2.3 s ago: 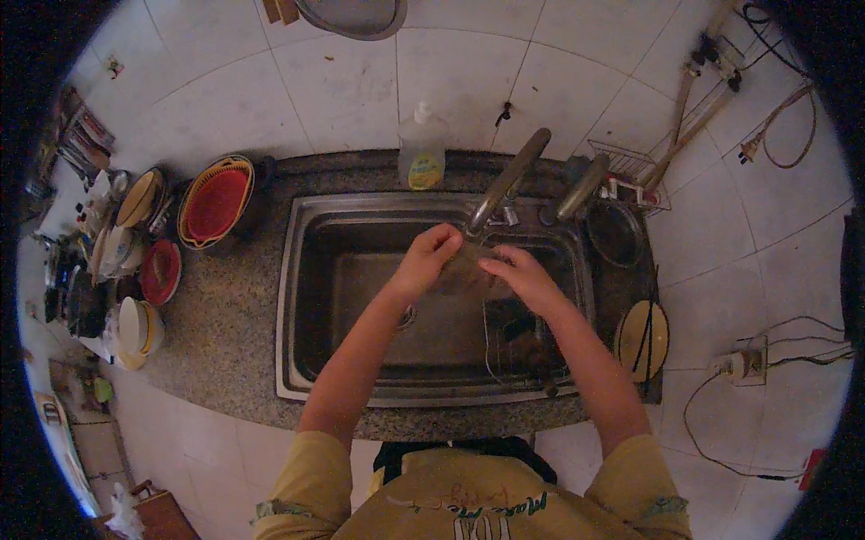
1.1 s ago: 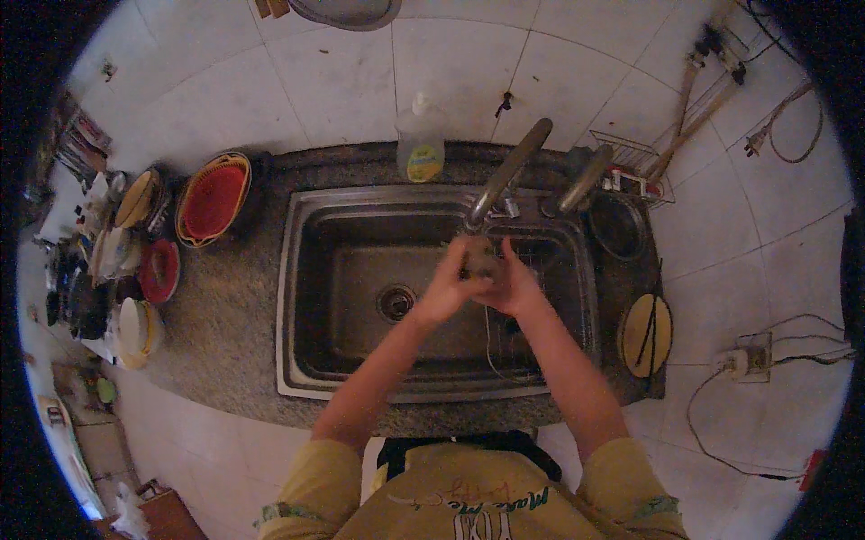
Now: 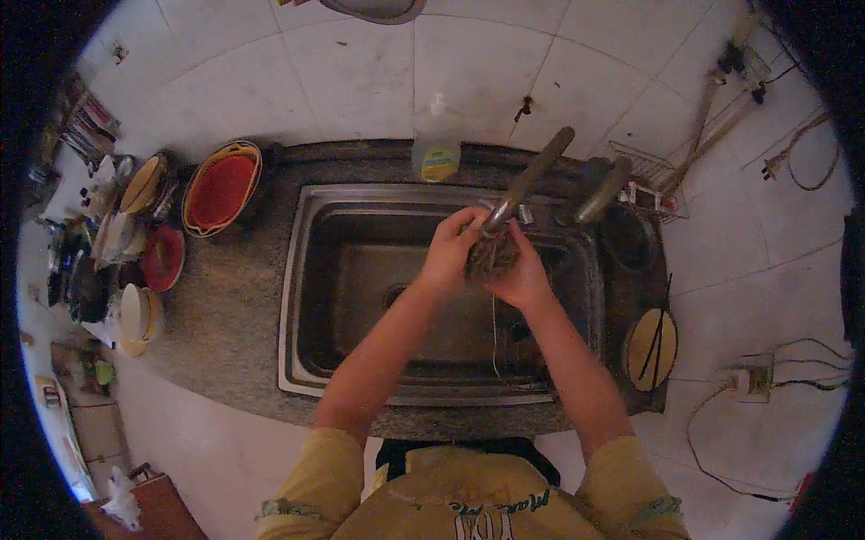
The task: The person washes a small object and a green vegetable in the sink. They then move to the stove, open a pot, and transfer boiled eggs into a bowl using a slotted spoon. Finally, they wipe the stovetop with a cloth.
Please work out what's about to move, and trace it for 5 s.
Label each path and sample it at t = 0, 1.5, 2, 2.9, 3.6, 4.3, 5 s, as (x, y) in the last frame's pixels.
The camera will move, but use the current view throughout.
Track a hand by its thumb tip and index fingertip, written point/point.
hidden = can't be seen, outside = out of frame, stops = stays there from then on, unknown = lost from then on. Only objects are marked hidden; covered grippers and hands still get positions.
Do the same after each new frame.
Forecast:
gray mesh dishcloth: (489, 254) (473, 243) (499, 241) (477, 253) (469, 259) (479, 259) (477, 265)
left hand: (485, 223)/(490, 216) (508, 264)/(498, 229) (492, 239)/(481, 204) (475, 239)/(464, 209) (470, 231)/(454, 207) (485, 228)/(473, 208) (475, 245)/(467, 241)
right hand: (516, 223)/(488, 224) (501, 228)/(485, 220) (502, 236)/(485, 223) (494, 233)/(470, 229) (482, 235)/(461, 229) (493, 233)/(469, 227) (474, 252)/(476, 236)

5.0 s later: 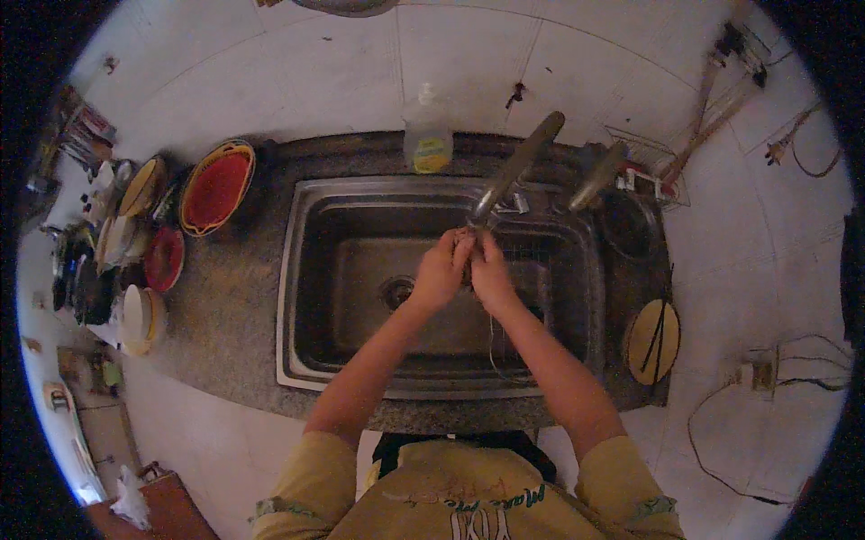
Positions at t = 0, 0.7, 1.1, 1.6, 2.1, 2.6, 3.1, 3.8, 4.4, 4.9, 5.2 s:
gray mesh dishcloth: (470, 259) (454, 246) (472, 248) (483, 251) (479, 246) (466, 253) (479, 241) (502, 251) (465, 256) (478, 263) (469, 261)
left hand: (466, 240)/(460, 235) (446, 215)/(458, 223) (436, 240)/(438, 235) (474, 226)/(472, 220) (471, 243)/(469, 251) (448, 251)/(452, 243) (486, 233)/(477, 218) (507, 270)/(490, 230) (467, 218)/(470, 210) (469, 232)/(466, 211) (482, 219)/(472, 205)
right hand: (467, 246)/(469, 230) (468, 243)/(469, 239) (517, 219)/(510, 221) (477, 237)/(484, 223) (488, 234)/(484, 228) (491, 242)/(476, 223) (487, 227)/(467, 222) (503, 215)/(491, 212) (474, 230)/(460, 228) (490, 225)/(466, 219) (481, 234)/(464, 228)

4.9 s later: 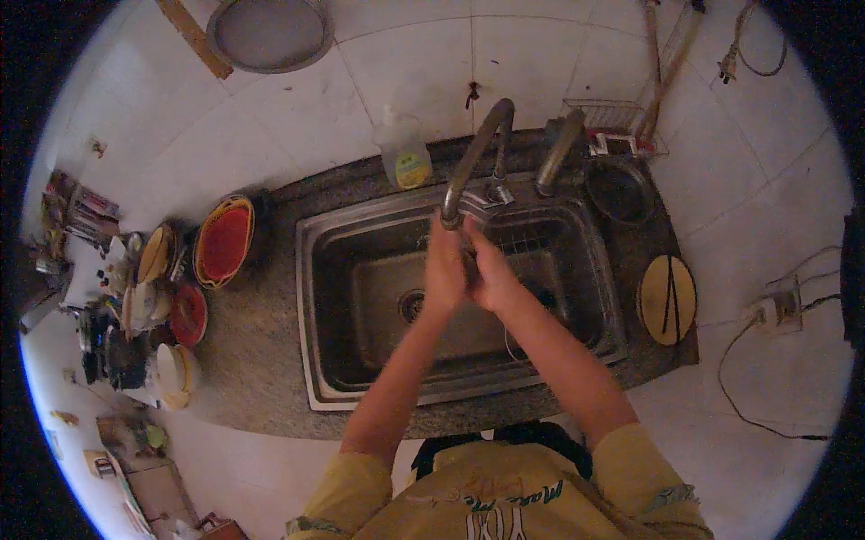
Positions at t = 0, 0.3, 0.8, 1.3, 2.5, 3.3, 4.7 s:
gray mesh dishcloth: (469, 262) (462, 262) (459, 262) (480, 255) (456, 245) (486, 243) (455, 258)
left hand: (454, 234)/(449, 215) (466, 220)/(456, 208) (454, 241)/(441, 221) (475, 252)/(465, 227) (506, 265)/(494, 225) (500, 261)/(487, 228) (439, 224)/(446, 235)
right hand: (471, 223)/(449, 223) (465, 234)/(451, 232) (463, 233)/(446, 237) (481, 219)/(458, 220) (483, 231)/(468, 226) (486, 236)/(450, 238) (463, 241)/(468, 256)

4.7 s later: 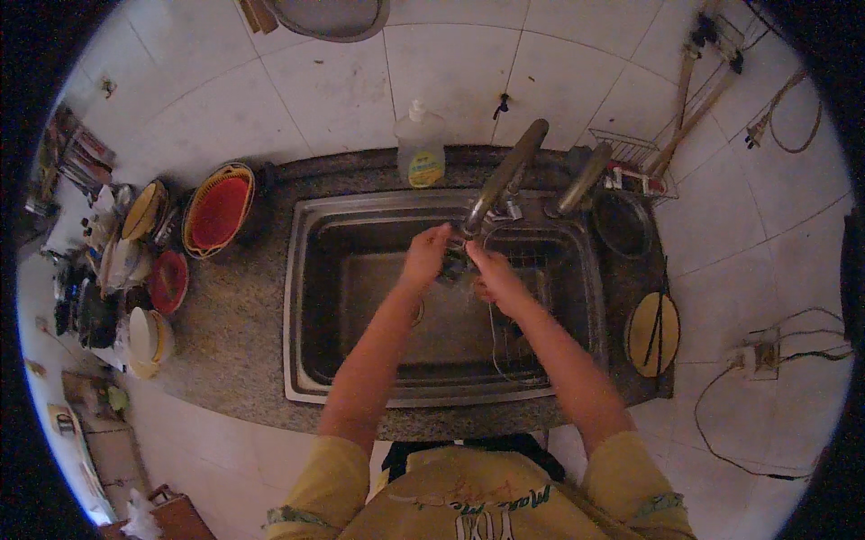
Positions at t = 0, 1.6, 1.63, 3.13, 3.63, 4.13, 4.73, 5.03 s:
gray mesh dishcloth: (457, 263) (483, 256) (484, 256) (472, 249) (481, 254) (464, 254) (478, 250) (469, 264)
left hand: (447, 227)/(451, 239) (448, 248)/(449, 228) (447, 248)/(448, 230) (459, 209)/(456, 211) (453, 262)/(465, 260) (464, 219)/(455, 214) (498, 268)/(488, 236) (466, 227)/(469, 225)
right hand: (468, 248)/(469, 264) (516, 246)/(517, 234) (518, 244)/(518, 233) (475, 250)/(479, 230) (498, 211)/(488, 212) (473, 243)/(458, 243) (501, 223)/(479, 224) (478, 246)/(462, 242)

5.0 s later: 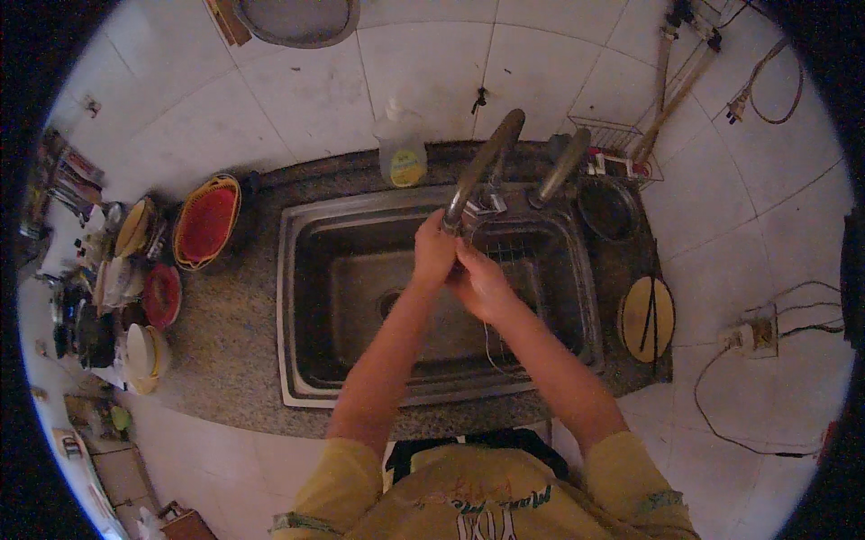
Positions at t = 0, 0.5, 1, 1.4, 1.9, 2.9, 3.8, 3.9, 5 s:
gray mesh dishcloth: (456, 261) (457, 262) (474, 239) (461, 257) (466, 257) (444, 267) (441, 263) (450, 247) (465, 254)
left hand: (450, 224)/(454, 223) (454, 216)/(462, 215) (438, 247)/(436, 238) (463, 240)/(461, 237) (444, 234)/(451, 233) (428, 243)/(431, 253) (408, 237)/(403, 234) (432, 239)/(426, 235) (456, 226)/(450, 235)
right hand: (463, 242)/(447, 240) (444, 260)/(446, 275) (481, 226)/(486, 222) (476, 235)/(476, 220) (490, 240)/(492, 235) (497, 211)/(494, 227) (462, 237)/(465, 230) (457, 253)/(462, 233) (465, 229)/(457, 218)

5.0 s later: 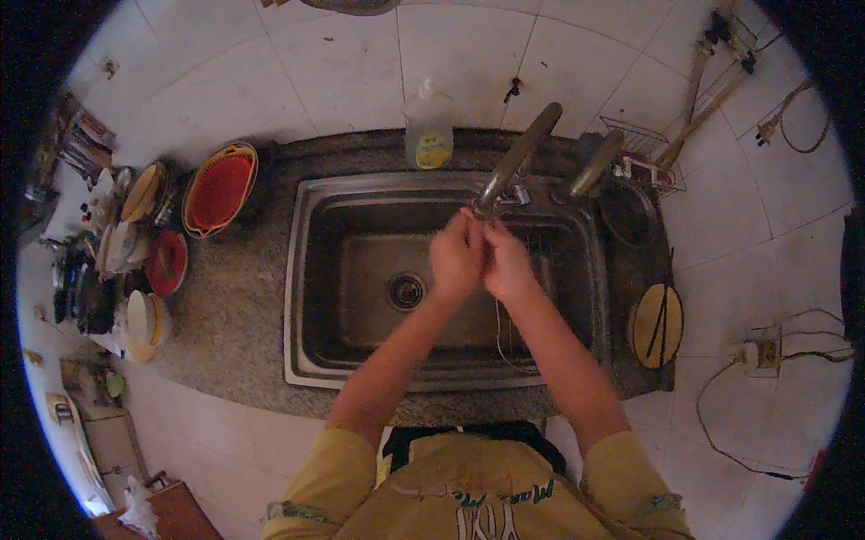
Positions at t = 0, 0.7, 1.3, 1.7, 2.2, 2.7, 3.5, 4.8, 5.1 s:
gray mesh dishcloth: (482, 246) (475, 243) (488, 249) (486, 247) (505, 238) (491, 243) (467, 265) hidden hidden
left hand: (475, 217)/(468, 226) (442, 194)/(438, 207) (474, 247)/(470, 226) (464, 235)/(482, 237) (499, 239)/(486, 214) (484, 223)/(483, 212) (474, 245)/(481, 241) (421, 229)/(422, 243) (412, 223)/(415, 233)
right hand: (484, 221)/(475, 209) (512, 224)/(502, 218) (496, 215)/(486, 219) (509, 214)/(492, 215) (506, 213)/(491, 211) (503, 209)/(485, 211) (464, 269)/(453, 253) (426, 254)/(437, 254) (414, 260)/(420, 250)

